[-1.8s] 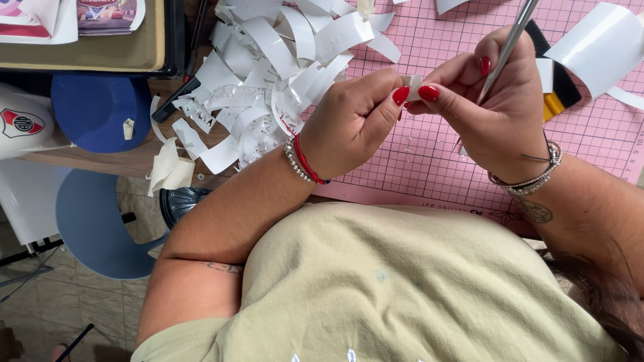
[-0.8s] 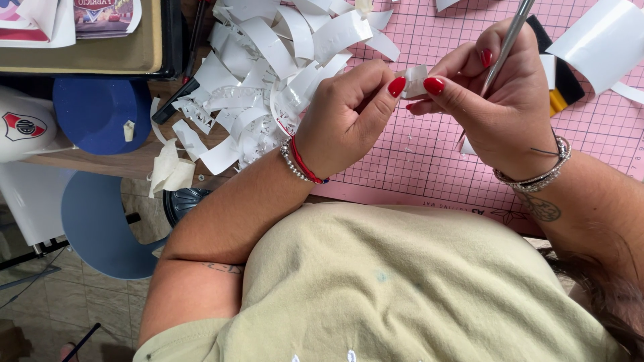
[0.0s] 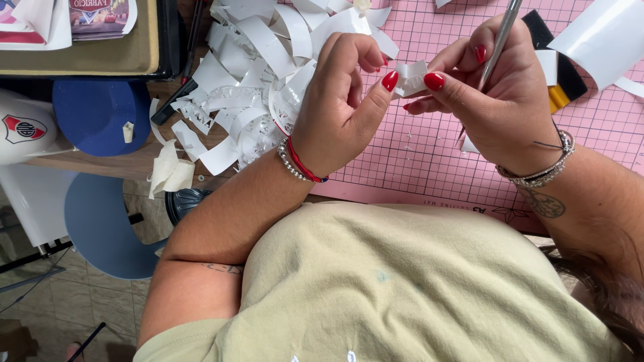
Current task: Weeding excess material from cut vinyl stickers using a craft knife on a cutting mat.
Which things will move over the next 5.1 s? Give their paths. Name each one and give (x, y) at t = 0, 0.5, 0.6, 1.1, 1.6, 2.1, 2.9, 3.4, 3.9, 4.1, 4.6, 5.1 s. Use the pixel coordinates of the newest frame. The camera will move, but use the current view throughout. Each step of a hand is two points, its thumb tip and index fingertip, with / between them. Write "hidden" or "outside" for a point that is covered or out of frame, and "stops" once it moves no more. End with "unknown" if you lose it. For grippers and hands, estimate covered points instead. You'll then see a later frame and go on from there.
small white vinyl sticker strip: (411, 78) (412, 77) (414, 77) (417, 76) (415, 80) (413, 83) (415, 88) (414, 90) (415, 91) (414, 91) (413, 89) (411, 85)
left hand: (390, 80)/(380, 66) (393, 79)/(392, 57) (393, 79)/(392, 61) (395, 82)/(411, 56) (396, 83)/(412, 59) (396, 84)/(401, 69) (392, 95)/(396, 91) (395, 102)/(401, 100) (397, 103)/(401, 105) (394, 105)/(399, 106) (391, 92)/(390, 85) (392, 80)/(387, 71)
right hand: (434, 81)/(479, 59) (437, 80)/(480, 58) (438, 79)/(481, 58) (440, 79)/(484, 56) (439, 84)/(480, 57) (437, 86)/(475, 60) (430, 92)/(473, 60) (428, 92)/(474, 67) (427, 92)/(475, 65) (427, 93)/(476, 66) (431, 90)/(476, 62) (434, 89)/(479, 59)

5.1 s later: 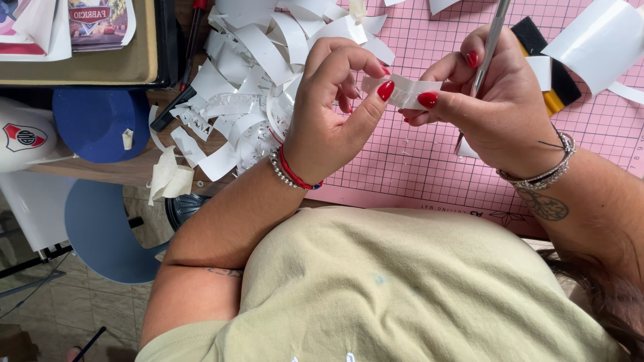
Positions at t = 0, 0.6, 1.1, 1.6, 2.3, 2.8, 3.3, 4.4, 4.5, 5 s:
left hand: (387, 88)/(382, 79) (384, 87)/(378, 72) (384, 86)/(380, 78) (388, 93)/(386, 89) (398, 96)/(393, 95) (390, 94)/(387, 95) (380, 95)/(379, 97) (376, 103)/(395, 80) (377, 102)/(403, 87) (378, 120)/(396, 106)
right hand: (429, 95)/(473, 66) (429, 94)/(476, 65) (431, 93)/(477, 65) (424, 106)/(465, 74) stops

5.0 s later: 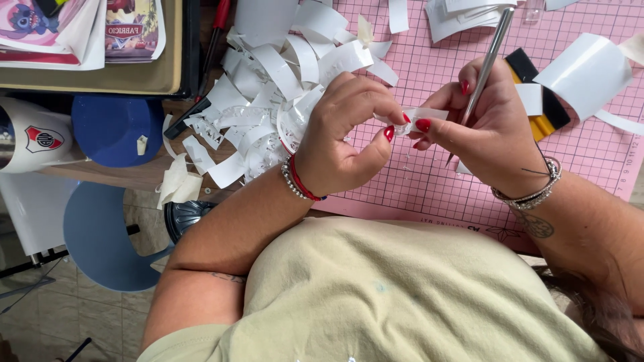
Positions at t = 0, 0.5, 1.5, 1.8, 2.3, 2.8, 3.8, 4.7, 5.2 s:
silver craft knife: (479, 87) (477, 91) (468, 115) (461, 120) (466, 126) (467, 129) (477, 110) (475, 100) (484, 101)
small white vinyl sticker strip: (413, 120) (419, 117) (417, 137) (407, 147) (411, 141) (414, 145) (410, 133) (406, 112) (408, 122)
left hand: (384, 136)/(400, 124) (403, 127)/(400, 127) (398, 138)/(387, 140) (406, 157)/(388, 153) (402, 153)/(386, 151) (405, 149)/(389, 149) (402, 134)/(369, 143) (399, 111)/(372, 102) (404, 122)/(383, 114)
right hand: (424, 123)/(468, 96) (425, 126)/(464, 101) (416, 138)/(454, 115) (411, 144)/(438, 119) (408, 148)/(450, 123) (410, 148)/(454, 125) (407, 137)/(455, 128) (424, 128)/(464, 106) (426, 129)/(471, 102)

